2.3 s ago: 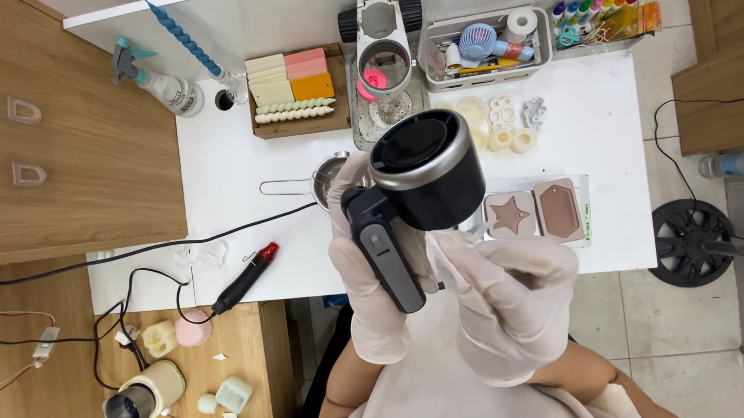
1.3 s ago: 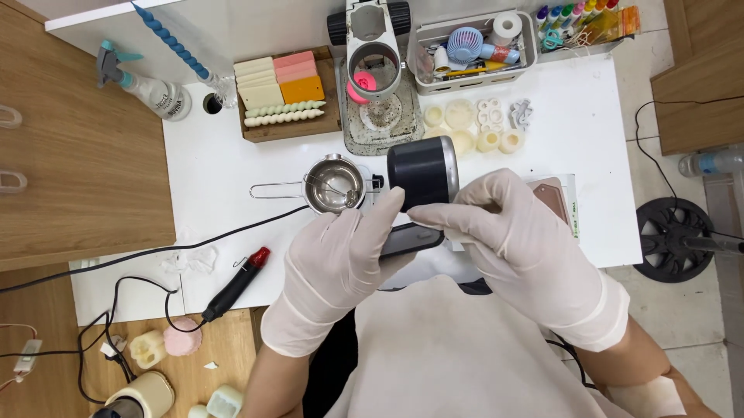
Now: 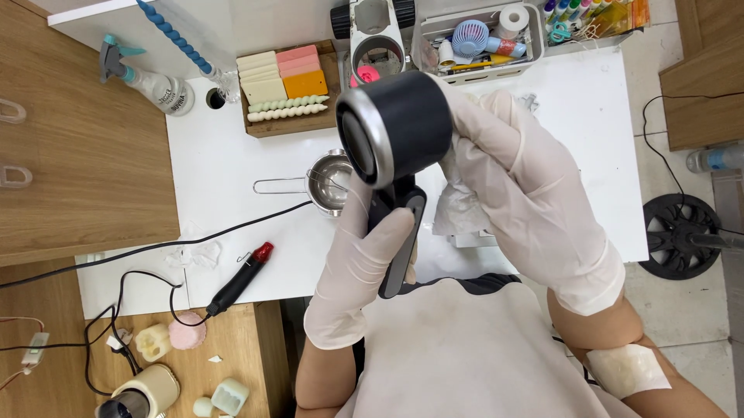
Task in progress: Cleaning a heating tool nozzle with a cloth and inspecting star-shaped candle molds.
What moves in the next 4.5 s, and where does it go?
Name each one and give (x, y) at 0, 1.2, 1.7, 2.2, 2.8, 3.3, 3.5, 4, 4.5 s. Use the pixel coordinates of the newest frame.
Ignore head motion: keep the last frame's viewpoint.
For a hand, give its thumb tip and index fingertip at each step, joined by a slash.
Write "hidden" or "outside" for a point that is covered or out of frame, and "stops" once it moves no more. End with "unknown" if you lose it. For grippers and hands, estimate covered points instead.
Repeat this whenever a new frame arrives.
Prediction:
left hand: (411, 215)/(399, 156) (334, 203)/(396, 174) (411, 285)/(440, 268) (417, 308)/(466, 253) (403, 301)/(459, 283) (460, 254)/(446, 270) (454, 236)/(429, 211) (451, 239)/(413, 215) (436, 230)/(394, 198)
right hand: (463, 149)/(432, 114) (404, 220)/(374, 186) (440, 269)/(433, 221) (464, 278)/(463, 260) (468, 278)/(460, 251) (560, 145)/(530, 147) (476, 207)/(488, 170) (431, 181)/(417, 171) (464, 155)/(435, 150)

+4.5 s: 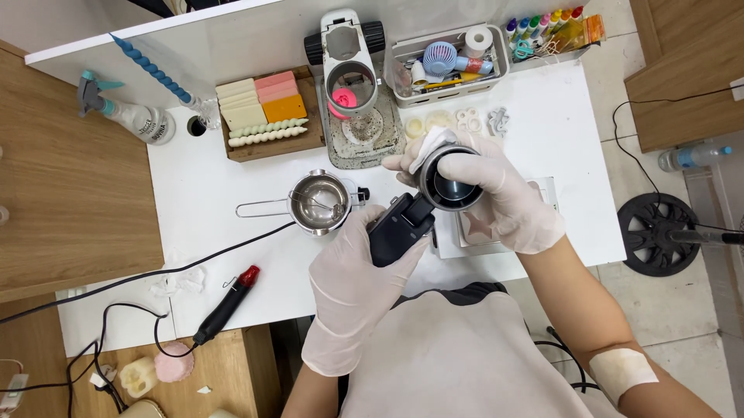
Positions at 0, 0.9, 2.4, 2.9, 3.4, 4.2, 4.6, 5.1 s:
left hand: (423, 241)/(381, 213) (429, 240)/(414, 215) (401, 222)/(383, 185) (410, 231)/(395, 200) (397, 237)/(402, 218) (380, 247)/(397, 221) (383, 236)/(391, 217) (400, 227)/(402, 216)
right hand: (444, 168)/(416, 165) (453, 177)/(430, 149) (474, 131)/(455, 114) (407, 185)/(390, 167) (420, 219)/(386, 196) (492, 168)/(494, 168) (438, 167)/(422, 137) (385, 168)/(407, 167)

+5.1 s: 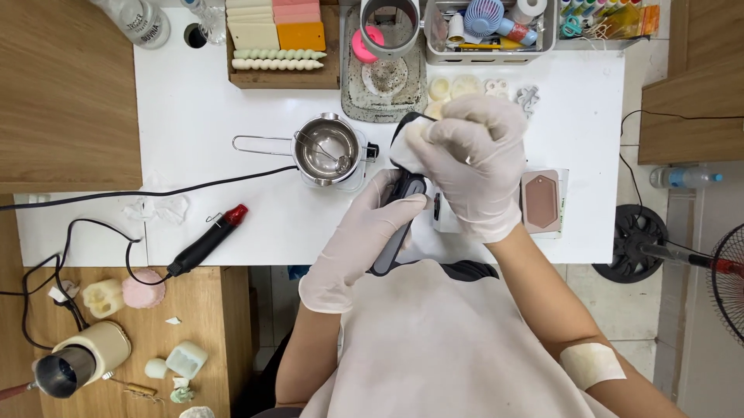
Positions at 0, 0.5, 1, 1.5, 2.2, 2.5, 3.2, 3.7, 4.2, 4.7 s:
left hand: (421, 197)/(420, 185) (437, 217)/(415, 170) (442, 229)/(421, 181) (434, 240)/(445, 189) (470, 264)/(454, 216) (465, 282)/(455, 267) (458, 266)/(449, 254) (461, 302)/(455, 289) (478, 279)/(475, 197) (450, 293)/(449, 195)
right hand: (418, 128)/(446, 132) (415, 174)/(464, 110) (484, 112)/(485, 85) (564, 180)/(527, 166) (572, 152)/(503, 166) (551, 195)/(472, 194) (525, 167)/(451, 200) (581, 206)/(469, 194) (467, 252)/(478, 179) (486, 250)/(512, 225)

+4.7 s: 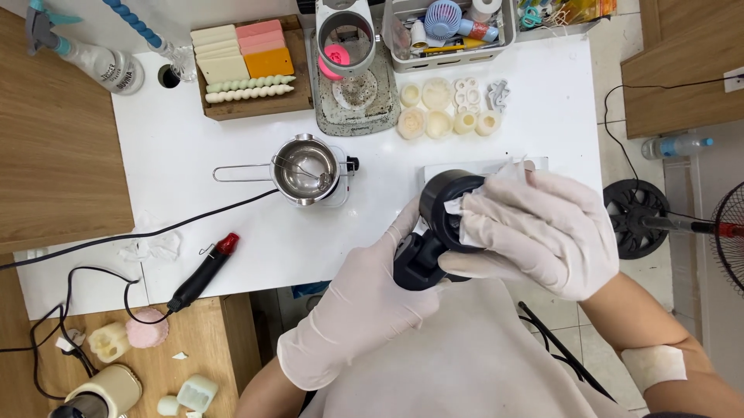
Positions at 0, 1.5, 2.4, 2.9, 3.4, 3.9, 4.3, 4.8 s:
left hand: (429, 298)/(420, 201) (429, 269)/(396, 172) (420, 249)/(384, 161) (311, 230)/(287, 195) (348, 233)/(296, 182) (368, 224)/(345, 158) (399, 240)/(365, 193) (427, 271)/(390, 163)
right hand: (460, 251)/(477, 225) (445, 244)/(451, 226) (570, 144)/(567, 128) (378, 195)/(393, 174) (370, 195)/(380, 188) (414, 168)/(410, 150) (387, 220)/(374, 204) (475, 186)/(461, 186)

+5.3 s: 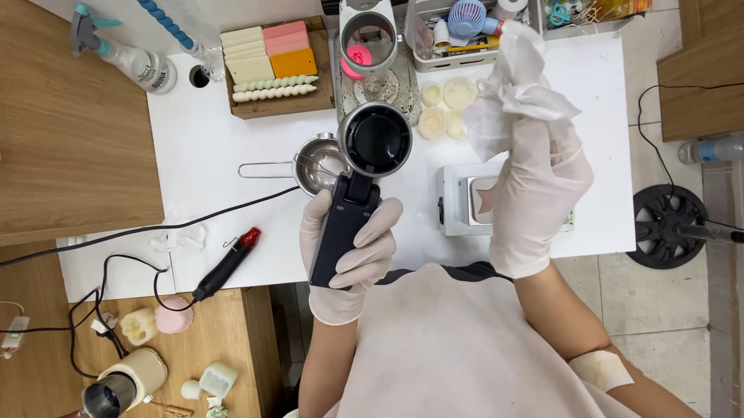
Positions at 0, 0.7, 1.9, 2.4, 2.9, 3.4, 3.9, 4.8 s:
left hand: (324, 194)/(378, 183) (329, 211)/(379, 202) (327, 208)/(367, 204) (329, 209)/(367, 213) (327, 213)/(370, 197) (327, 244)/(374, 207) (316, 248)/(371, 212) (331, 227)/(373, 225)
right hand: (518, 118)/(507, 106) (417, 215)/(375, 181) (428, 224)/(404, 196) (471, 164)/(463, 136) (434, 212)/(395, 186) (412, 203)/(405, 168) (422, 230)/(403, 194) (478, 144)/(467, 128)

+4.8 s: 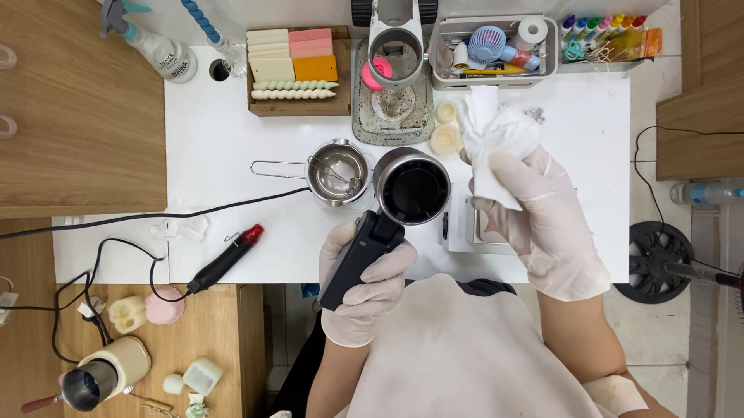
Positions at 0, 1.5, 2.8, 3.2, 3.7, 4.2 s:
left hand: (350, 222)/(394, 223) (448, 281)/(432, 209) (222, 315)/(245, 294) (178, 320)/(202, 290) (231, 234)/(255, 210) (308, 240)/(296, 239)
right hand: (500, 156)/(489, 140) (488, 199)/(471, 211) (304, 234)/(303, 239) (237, 228)/(240, 233) (243, 281)/(213, 242) (346, 250)/(341, 256)

